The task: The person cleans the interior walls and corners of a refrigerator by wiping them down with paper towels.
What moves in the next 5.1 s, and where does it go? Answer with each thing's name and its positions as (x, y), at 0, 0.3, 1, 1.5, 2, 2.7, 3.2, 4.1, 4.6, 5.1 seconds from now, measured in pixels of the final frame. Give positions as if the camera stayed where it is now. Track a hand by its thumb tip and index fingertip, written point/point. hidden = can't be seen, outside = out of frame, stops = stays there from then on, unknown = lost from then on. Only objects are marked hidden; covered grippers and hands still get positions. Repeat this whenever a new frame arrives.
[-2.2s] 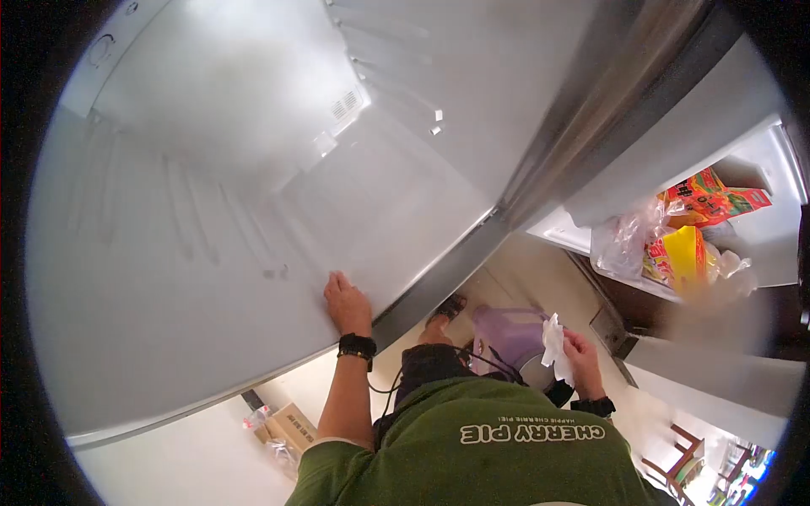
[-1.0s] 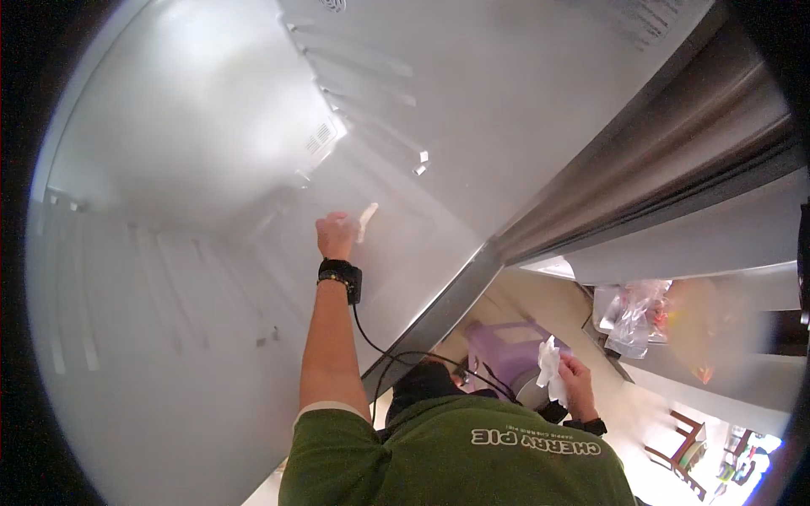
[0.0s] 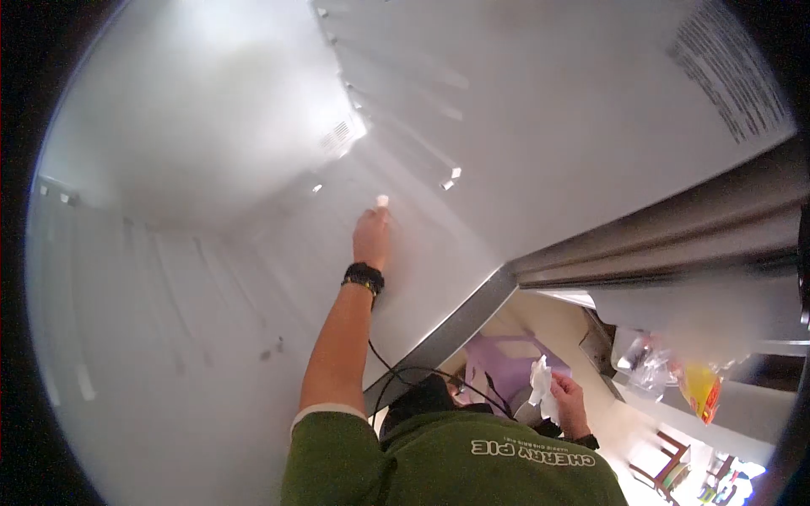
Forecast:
small crumpled soiled paper towel: (382, 201) (351, 164) (313, 195) (335, 164) (344, 143) (368, 136) (277, 202) (298, 196) hidden hidden
left hand: (386, 220)/(384, 219) (356, 176)/(355, 169) (311, 210)/(312, 198) (335, 173)/(335, 158) (336, 153)/(337, 138) (361, 143)/(359, 130) (270, 205)/(267, 200) (297, 205)/(296, 202) (269, 231)/(268, 230) (281, 217)/(281, 214)

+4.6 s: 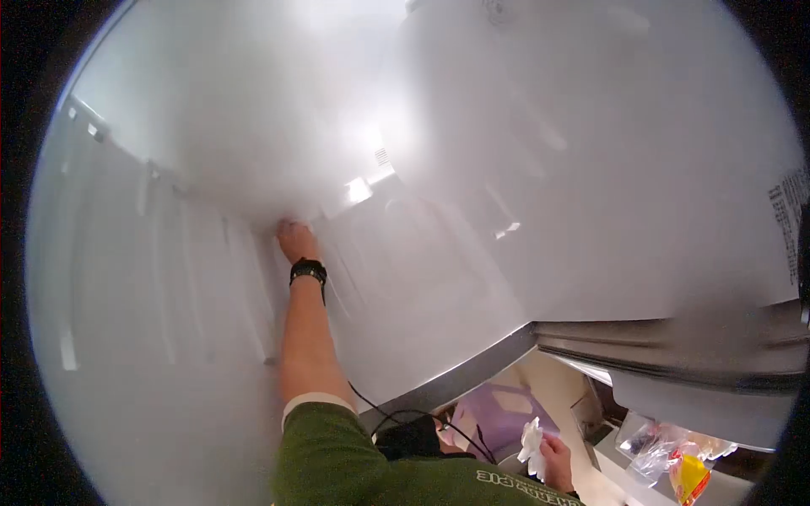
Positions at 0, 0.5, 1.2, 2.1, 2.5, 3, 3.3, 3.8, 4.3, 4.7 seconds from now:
small crumpled soiled paper towel: hidden hidden (314, 216) (363, 228) (367, 217) (371, 204) (379, 203) (394, 200) (439, 287) (421, 268)
left hand: (299, 227)/(297, 226) (315, 217)/(316, 214) (315, 223)/(314, 219) (362, 231)/(360, 233) (357, 206)/(354, 205) (368, 205)/(371, 205) (418, 284)/(420, 286) (390, 197)/(395, 194) (438, 278)/(440, 278) (413, 265)/(411, 250)

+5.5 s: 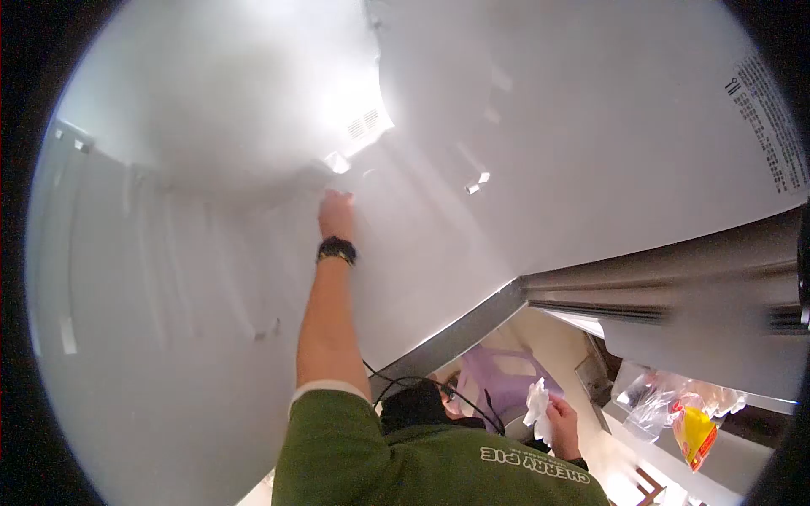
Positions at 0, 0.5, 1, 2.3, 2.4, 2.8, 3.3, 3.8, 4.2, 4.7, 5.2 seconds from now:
small crumpled soiled paper towel: (352, 201) (334, 206) (378, 204) (343, 225) (357, 249) hidden hidden hidden hidden (447, 339) (459, 297)
left hand: (348, 203)/(349, 196) (334, 214)/(332, 211) (372, 205)/(377, 200) (335, 228)/(340, 222) (352, 250)/(356, 243) (337, 304)/(337, 301) (275, 207)/(274, 203) (306, 241)/(304, 238) (351, 310)/(344, 305) (453, 327)/(449, 320) (451, 295)/(450, 280)

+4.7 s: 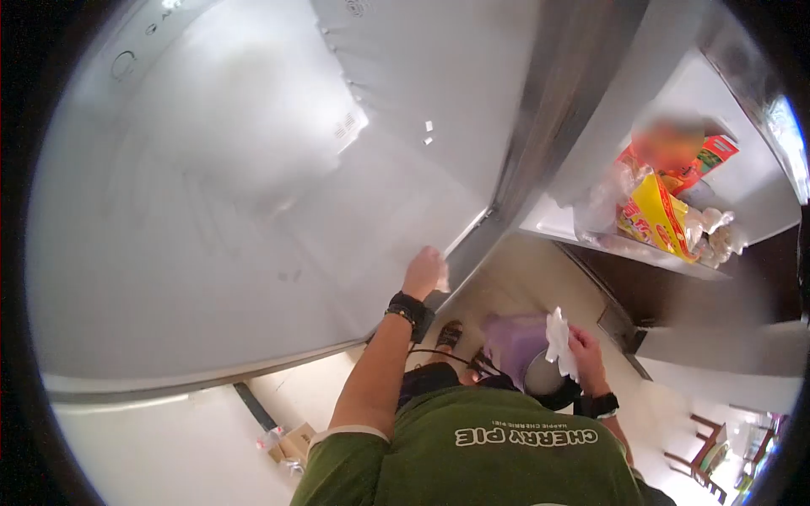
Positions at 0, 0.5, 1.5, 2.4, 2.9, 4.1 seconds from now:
small crumpled soiled paper towel: (442, 280) (441, 235) (436, 227) (419, 246) (411, 256) hidden
large white paper towel: (559, 344) (542, 326) (389, 371) (344, 385) (340, 390) (340, 403)
left hand: (443, 265)/(440, 261) (431, 231)/(430, 222) (381, 369)/(390, 355) (336, 384)/(343, 376) (332, 388)/(334, 378) (326, 404)/(325, 396)
right hand: (569, 337)/(564, 329) (554, 320)/(548, 306) (460, 249)/(451, 240) (377, 326)/(367, 308) (426, 244)/(421, 231) (394, 216)/(393, 210)

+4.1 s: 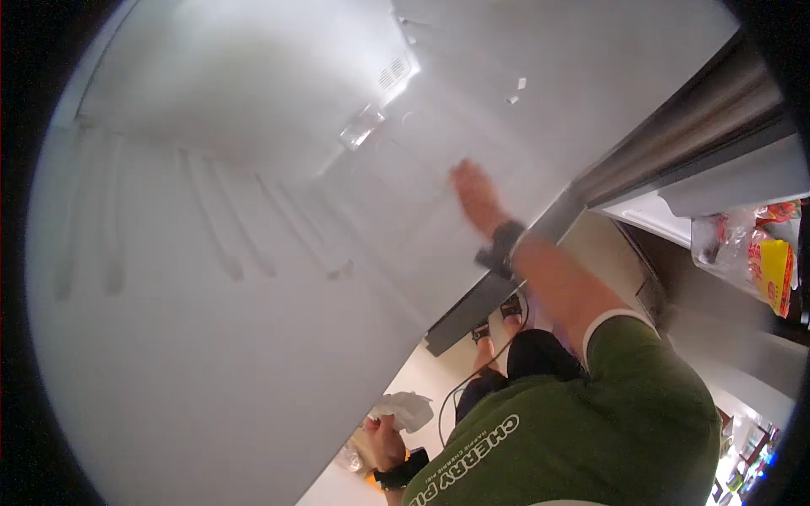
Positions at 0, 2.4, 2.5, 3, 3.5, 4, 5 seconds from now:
large white paper towel: (402, 410) (451, 420) (483, 436) (573, 481) (528, 495) (521, 489) (484, 386)
left hand: (387, 413)/(384, 403) (444, 427)/(451, 409) (475, 442)/(485, 428) (580, 482)/(585, 465) (530, 505)/(538, 484) (501, 490)/(511, 469) (451, 434)/(462, 405)
right hand: (460, 185)/(458, 178) (568, 470)/(569, 463) (570, 483)/(569, 478) (589, 499)/(602, 490) (551, 494)/(550, 480) (569, 496)/(541, 475) (507, 384)/(501, 345)

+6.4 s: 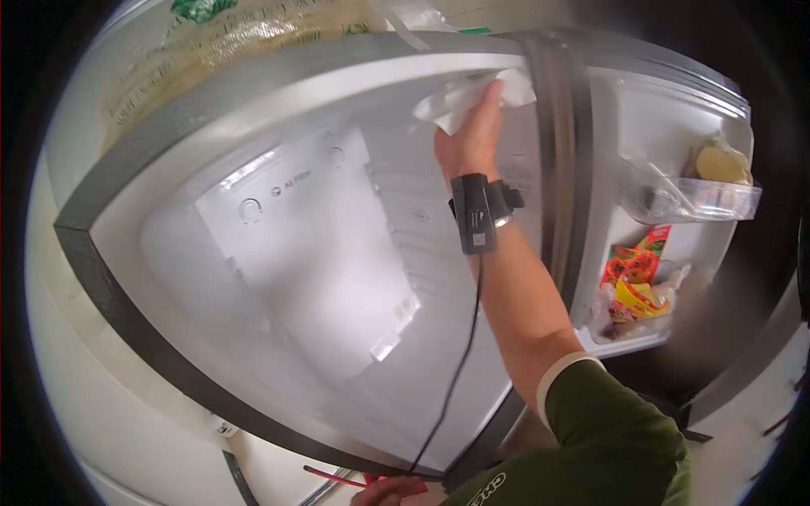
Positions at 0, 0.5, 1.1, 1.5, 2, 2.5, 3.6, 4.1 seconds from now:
large white paper towel: (466, 97) (485, 92) (507, 86) (376, 126) (246, 297) (222, 241) hidden hidden

